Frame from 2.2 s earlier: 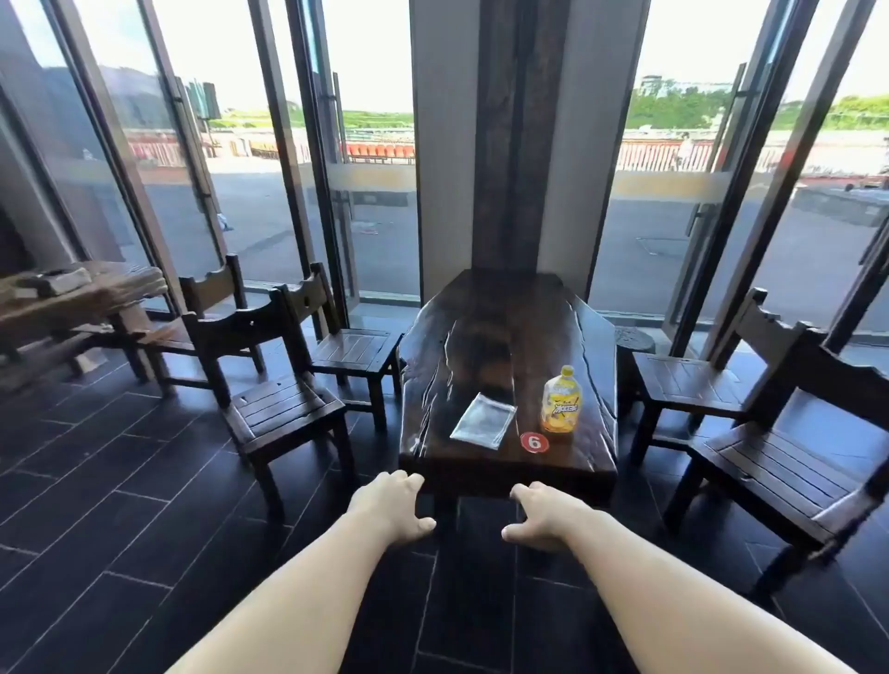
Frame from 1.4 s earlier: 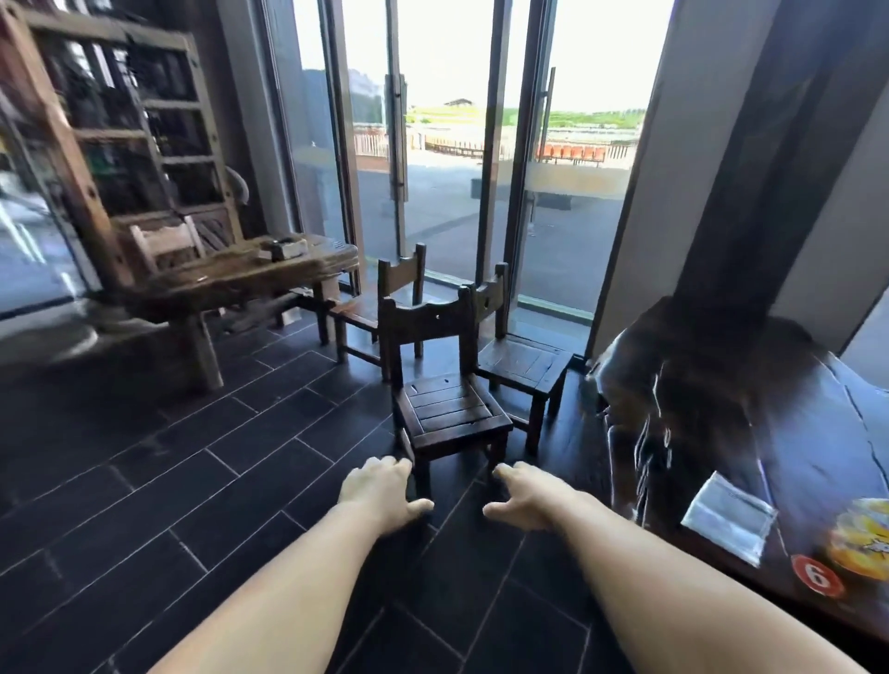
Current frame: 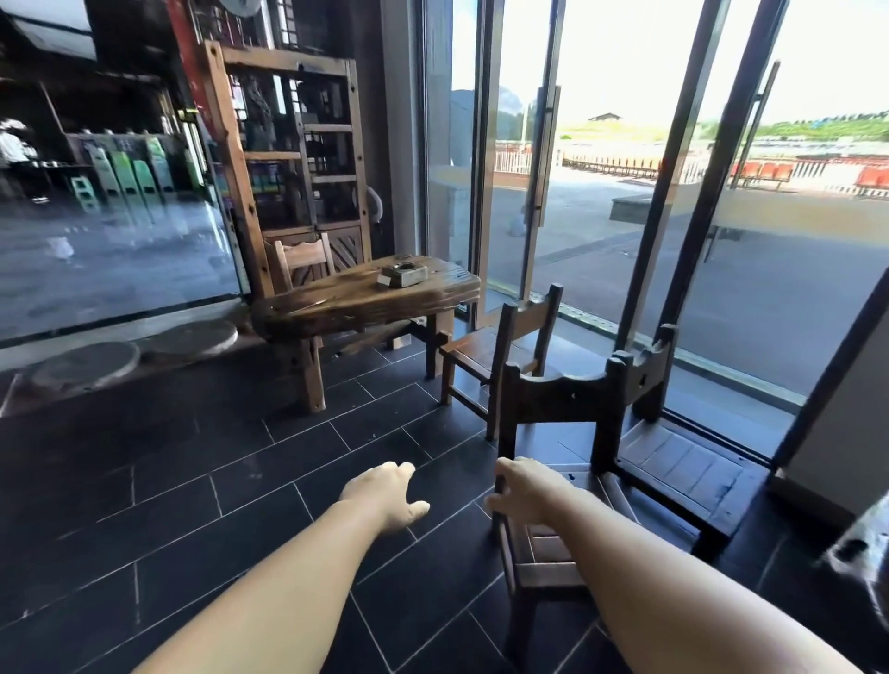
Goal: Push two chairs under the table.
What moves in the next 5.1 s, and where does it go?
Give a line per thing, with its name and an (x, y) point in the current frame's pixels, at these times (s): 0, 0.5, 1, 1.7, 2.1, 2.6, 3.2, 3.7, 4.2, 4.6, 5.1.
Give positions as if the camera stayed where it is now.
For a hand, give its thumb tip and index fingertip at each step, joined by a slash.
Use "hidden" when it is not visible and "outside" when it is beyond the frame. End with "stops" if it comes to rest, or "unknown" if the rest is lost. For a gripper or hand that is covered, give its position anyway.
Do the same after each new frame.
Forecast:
dark wooden chair: (558, 479) (558, 479) (558, 479) (558, 479) (558, 479) (558, 479) (558, 479) (558, 479) (558, 479) (558, 479) (555, 514)
left hand: (428, 499)/(409, 466) (417, 419)/(404, 399) (384, 346)/(379, 334) (400, 313)/(397, 306) (430, 294)/(428, 288) (477, 287)/(480, 282) (520, 281)/(528, 279) (577, 299)/(584, 300) (603, 339)/(617, 346) (587, 359)/(598, 370) (568, 367)/(585, 386)
right hand: (488, 498)/(504, 485) (456, 427)/(468, 416) (414, 351)/(426, 349) (430, 322)/(437, 319) (454, 304)/(463, 306) (498, 294)/(510, 297) (529, 293)/(541, 299) (581, 317)/(589, 325) (594, 357)/(602, 373) (578, 364)/(569, 382) (554, 377)/(540, 386)

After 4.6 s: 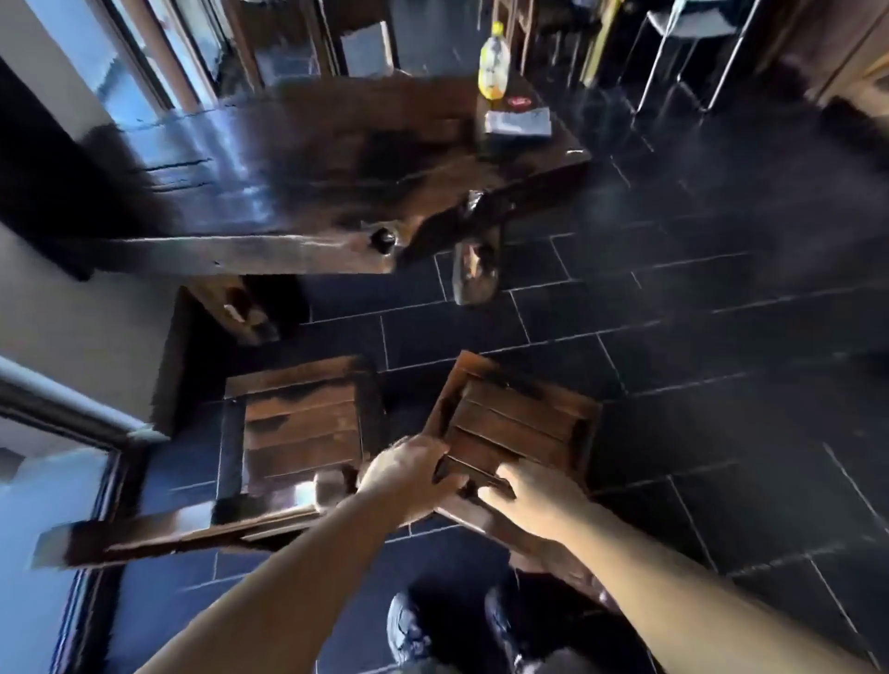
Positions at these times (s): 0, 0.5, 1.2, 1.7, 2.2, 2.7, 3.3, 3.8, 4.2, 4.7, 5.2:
dark wooden chair: (507, 452) (491, 469) (493, 471) (478, 445) (469, 424) (463, 405) (445, 339) (438, 312) (437, 304) (441, 309) (447, 324)
left hand: (464, 477)/(446, 460) (476, 527)/(449, 492) (478, 517)/(437, 496) (485, 496)/(440, 495) (492, 465)/(446, 475) (485, 442)/(441, 448) (458, 346)/(423, 357) (448, 306)/(417, 317) (443, 294)/(411, 304) (446, 290)/(414, 300) (447, 356)/(426, 328)
right hand: (480, 488)/(504, 484) (503, 538)/(537, 542) (502, 530)/(540, 533) (509, 497)/(543, 485) (508, 462)/(537, 444) (496, 437)/(529, 423) (470, 346)/(500, 338) (459, 305)/(488, 300) (455, 293)/(484, 288) (458, 291)/(475, 281) (485, 341)/(499, 320)

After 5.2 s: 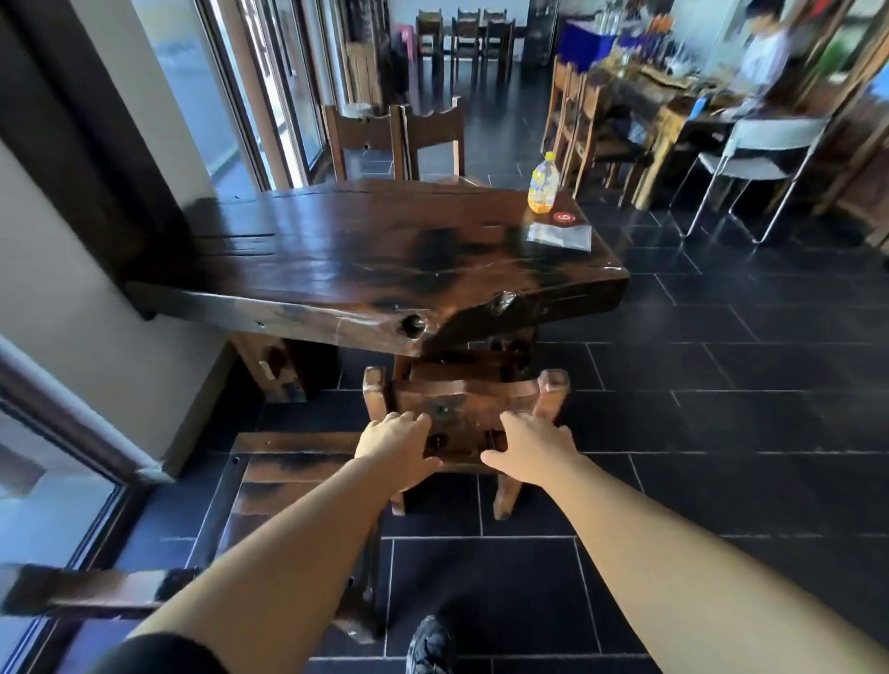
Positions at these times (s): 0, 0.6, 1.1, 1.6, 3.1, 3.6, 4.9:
dark wooden chair with scuffed seat: (264, 521) (264, 521) (264, 521) (264, 521) (286, 499) (296, 450) (306, 394)
left hand: (440, 456)/(426, 422) (356, 515)/(338, 463) (175, 494)/(175, 450) (120, 529)/(137, 492) (180, 534)/(167, 522) (216, 466)/(200, 460) (250, 389)/(234, 388)
right hand: (481, 448)/(503, 428) (405, 519)/(425, 468) (223, 493)/(258, 463) (137, 528)/(200, 506) (211, 530)/(263, 520) (238, 461)/(285, 455) (263, 383)/(307, 384)

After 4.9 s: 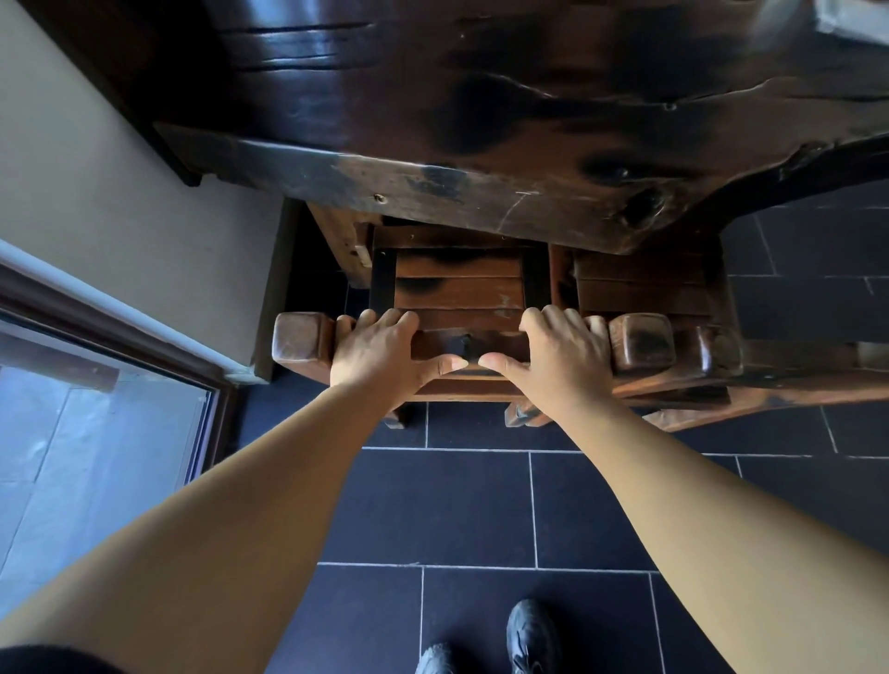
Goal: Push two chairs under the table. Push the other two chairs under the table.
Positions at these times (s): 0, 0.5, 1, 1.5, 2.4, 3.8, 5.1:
dark wooden chair with scuffed seat: (458, 313) (460, 323) (442, 328) (442, 328) (442, 328) hidden hidden
left hand: (461, 358)/(413, 341) (473, 394)/(433, 333) (500, 594)/(482, 460) outside outside outside outside
right hand: (484, 348)/(532, 334) (509, 400)/(522, 336) (605, 600)/(619, 537) outside outside outside outside

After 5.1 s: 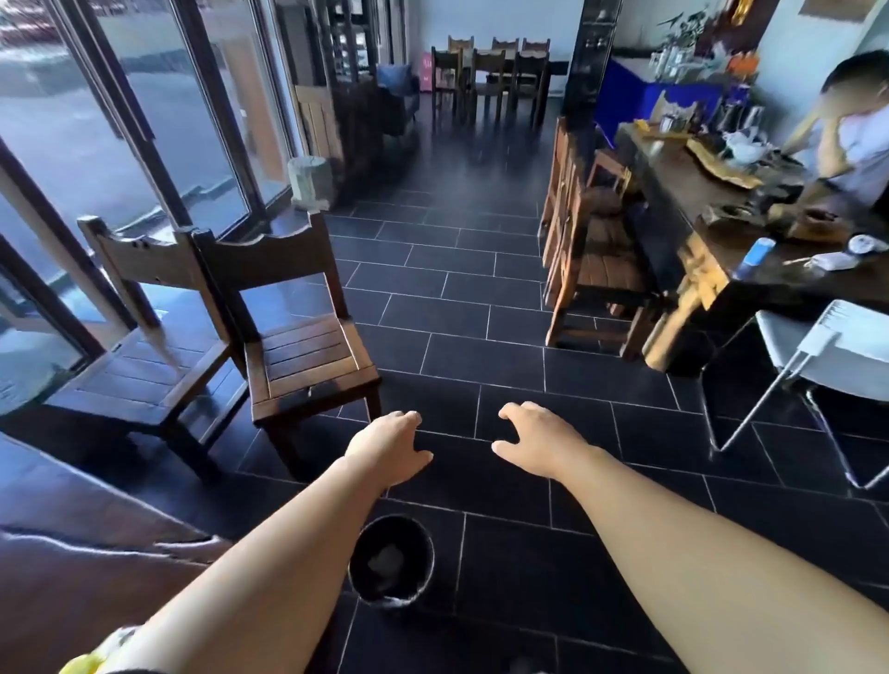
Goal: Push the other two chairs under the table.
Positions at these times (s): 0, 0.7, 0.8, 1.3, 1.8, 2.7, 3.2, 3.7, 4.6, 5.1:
left hand: (432, 452)/(416, 425) (482, 292)/(465, 283) (480, 281)/(464, 273) (436, 235)/(422, 230) (392, 200)/(379, 197) (311, 165)/(298, 167) (231, 179)/(215, 184) (210, 208)/(198, 220) (272, 229)/(292, 240) (272, 237)/(298, 246)
right hand: (495, 441)/(502, 412) (514, 276)/(511, 266) (514, 265)/(510, 257) (465, 222)/(464, 218) (412, 191)/(412, 189) (320, 156)/(313, 155) (242, 169)/(230, 171) (209, 198)/(191, 206) (260, 227)/(252, 249) (263, 231)/(248, 259)

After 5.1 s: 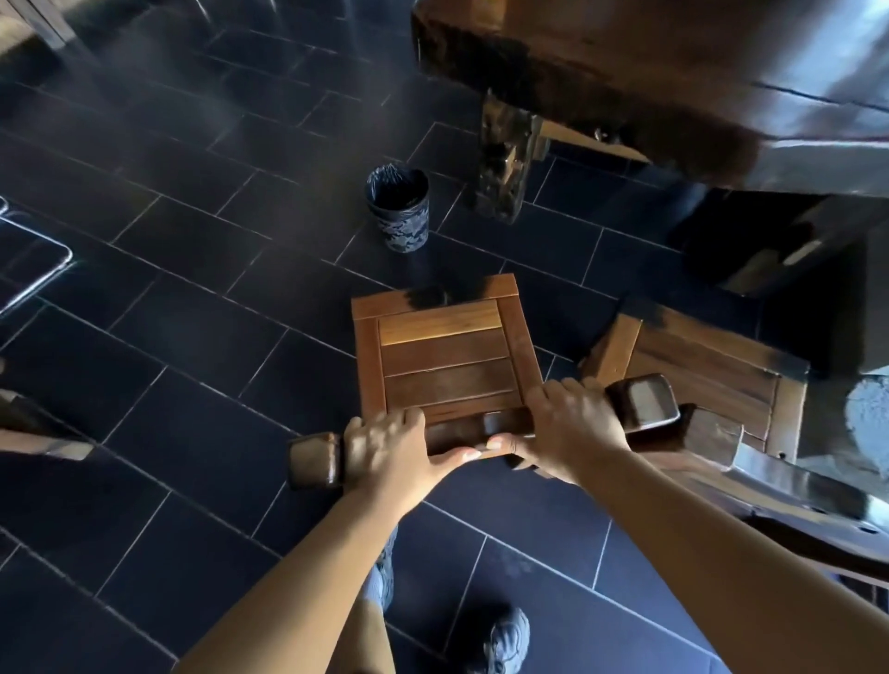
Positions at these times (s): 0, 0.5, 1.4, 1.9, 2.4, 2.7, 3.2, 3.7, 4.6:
brown wooden chair with lighter slat: (451, 382) (455, 378) (495, 340) (496, 342) (497, 338) (500, 339) (516, 286) (534, 253) (556, 207)
left hand: (474, 449)/(410, 440) (470, 432)/(411, 423) (471, 354)/(433, 327) (470, 356)/(434, 326) (468, 357)/(433, 324) (473, 350)/(438, 317) (506, 276)/(469, 257) (531, 216)/(493, 208) (560, 151)/(522, 146)
right hand: (491, 437)/(537, 408) (483, 425)/(529, 385) (481, 350)/(538, 378) (478, 354)/(536, 378) (480, 350)/(532, 361) (482, 345)/(535, 353) (516, 261)/(562, 275) (540, 209)/(582, 230) (570, 143)/(605, 176)

